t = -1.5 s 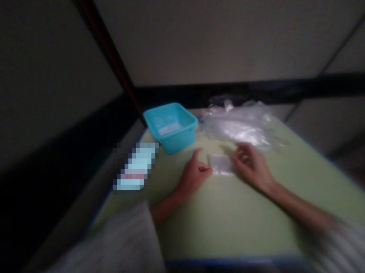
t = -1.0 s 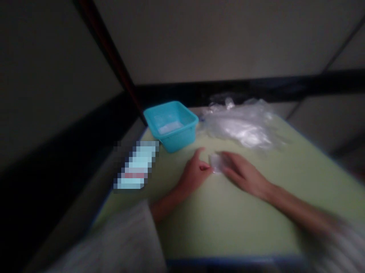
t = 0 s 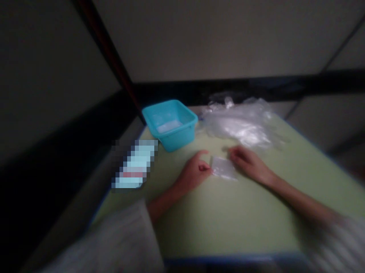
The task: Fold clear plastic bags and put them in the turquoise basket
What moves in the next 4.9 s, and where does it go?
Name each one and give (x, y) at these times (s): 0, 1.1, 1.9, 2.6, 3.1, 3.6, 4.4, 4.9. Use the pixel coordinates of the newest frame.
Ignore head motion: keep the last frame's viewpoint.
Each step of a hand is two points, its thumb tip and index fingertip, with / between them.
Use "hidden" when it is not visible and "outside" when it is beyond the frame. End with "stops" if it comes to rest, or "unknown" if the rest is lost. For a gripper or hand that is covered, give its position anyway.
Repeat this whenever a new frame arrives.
left hand: (212, 172)/(209, 154) (228, 204)/(232, 175) unknown
right hand: (233, 158)/(229, 156) (237, 160)/(233, 160) (245, 173)/(236, 174) (242, 175)/(233, 173) (241, 175)/(238, 176) (241, 174)/(240, 177) (236, 180)/(223, 165) (237, 199)/(224, 166)

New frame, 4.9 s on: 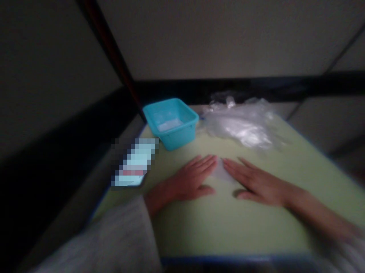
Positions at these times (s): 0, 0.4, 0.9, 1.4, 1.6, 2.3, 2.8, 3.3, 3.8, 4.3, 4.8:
left hand: (215, 194)/(219, 165) (215, 194)/(219, 165) (215, 194)/(219, 165) (204, 181)/(211, 171) (204, 181)/(212, 173) (202, 177)/(210, 177) (205, 187)/(214, 176) (204, 186)/(209, 181) (205, 184)/(210, 181) (208, 184)/(217, 172) (207, 183)/(218, 170)
right hand: (237, 199)/(224, 166) (237, 199)/(225, 166) (237, 212)/(219, 178) (235, 205)/(219, 171) (229, 194)/(217, 162) (228, 191)/(217, 162) (235, 201)/(218, 174) (235, 200)/(218, 177) (233, 194)/(223, 178) (226, 185)/(225, 187) (229, 182)/(222, 183)

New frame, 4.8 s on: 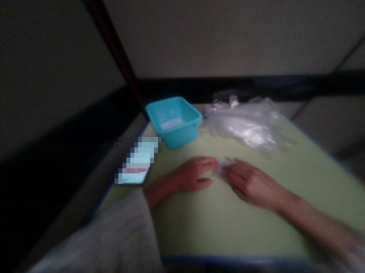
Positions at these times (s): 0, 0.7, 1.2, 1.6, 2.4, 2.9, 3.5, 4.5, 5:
small folded clear plastic bag: (223, 169) (227, 168) (225, 170) (223, 172) (217, 159) (220, 157) (225, 162) (220, 117) (208, 127)
turquoise plastic basket: (174, 122) (174, 122) (174, 122) (174, 122) (174, 122) (174, 122) (174, 123) (211, 130) (215, 133)
left hand: (209, 182)/(221, 169) (219, 170)/(217, 174) (219, 173)/(214, 155) (216, 176)/(219, 169) (213, 172)/(213, 151) (217, 172)/(209, 146) (160, 127)/(154, 136) (190, 155)/(186, 162) (193, 158)/(186, 166)
right hand: (232, 182)/(225, 182) (233, 163)/(233, 160) (229, 170)/(222, 162) (227, 174)/(218, 161) (230, 172)/(226, 149) (229, 168)/(222, 157) (229, 168)/(227, 161) (230, 122)/(224, 118) (220, 124)/(210, 116)

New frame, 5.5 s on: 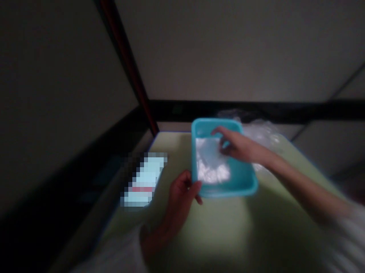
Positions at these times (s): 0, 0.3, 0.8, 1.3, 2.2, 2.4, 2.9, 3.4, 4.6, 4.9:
small folded clear plastic bag: (211, 152) (207, 158) (207, 162) (207, 164) (208, 165) (208, 165) (212, 165) (210, 163) (180, 140) (180, 140)
turquoise plastic basket: (223, 157) (219, 156) (218, 155) (220, 156) (221, 156) (222, 156) (225, 156) (220, 152) (180, 137) (179, 137)
left hand: (202, 181)/(193, 188) (201, 180)/(193, 186) (201, 180)/(192, 187) (202, 180)/(194, 187) (202, 181)/(194, 187) (202, 181)/(195, 188) (205, 184)/(197, 189) (202, 179)/(195, 183) (178, 146)/(173, 154) (178, 145)/(175, 151)
right hand: (224, 150)/(211, 140) (218, 160)/(211, 158) (216, 169)/(209, 171) (219, 172)/(213, 175) (218, 169)/(214, 173) (218, 169)/(213, 172) (216, 171)/(208, 159) (218, 168)/(208, 160) (250, 164)/(243, 159) (248, 163)/(240, 155)

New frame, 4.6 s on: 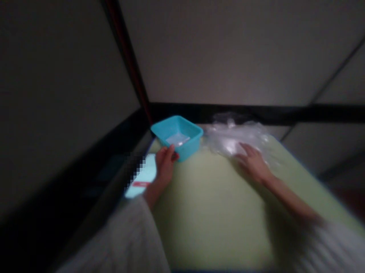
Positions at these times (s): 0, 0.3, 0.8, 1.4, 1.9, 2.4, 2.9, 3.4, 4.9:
clear plastic bag with handles: hidden hidden (241, 143) (239, 138) (238, 145) (238, 145) (227, 144) (217, 186) (236, 205)
left hand: (175, 145)/(171, 152) (175, 144)/(173, 150) (188, 163)/(186, 164) (201, 176)/(198, 176) (203, 179)/(200, 180) (204, 180)/(201, 181) (203, 174)/(203, 171) (203, 174)/(196, 160) (213, 190)/(210, 173)
right hand: (241, 162)/(235, 157) (240, 161)/(233, 154) (242, 162)/(233, 154) (250, 144)/(247, 143) (236, 155)/(238, 149) (248, 135)/(252, 128) (230, 170)/(226, 150) (217, 244)/(203, 226) (243, 165)/(244, 159)

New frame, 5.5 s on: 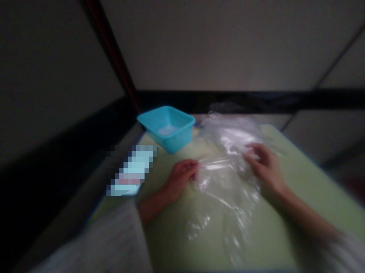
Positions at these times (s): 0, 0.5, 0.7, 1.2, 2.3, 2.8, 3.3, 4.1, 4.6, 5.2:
clear plastic bag with handles: (225, 193) (224, 196) (222, 195) (218, 193) (217, 193) (221, 192) (219, 193) (218, 206) (217, 206) (216, 201)
left hand: (201, 166)/(199, 170) (203, 171)/(202, 173) (197, 160)/(192, 164) (195, 156)/(190, 162) (192, 156)/(187, 160) (204, 171)/(198, 158) (195, 165)/(193, 158) (199, 175)/(203, 170) (206, 184)/(209, 167) (206, 190)/(205, 166)
right hand: (244, 154)/(246, 148) (240, 156)/(242, 151) (240, 157)/(241, 151) (238, 159)/(239, 153) (238, 159)/(239, 153) (241, 157)/(242, 152) (245, 160)/(243, 153) (217, 218)/(204, 183) (215, 193)/(206, 171) (227, 195)/(219, 166)

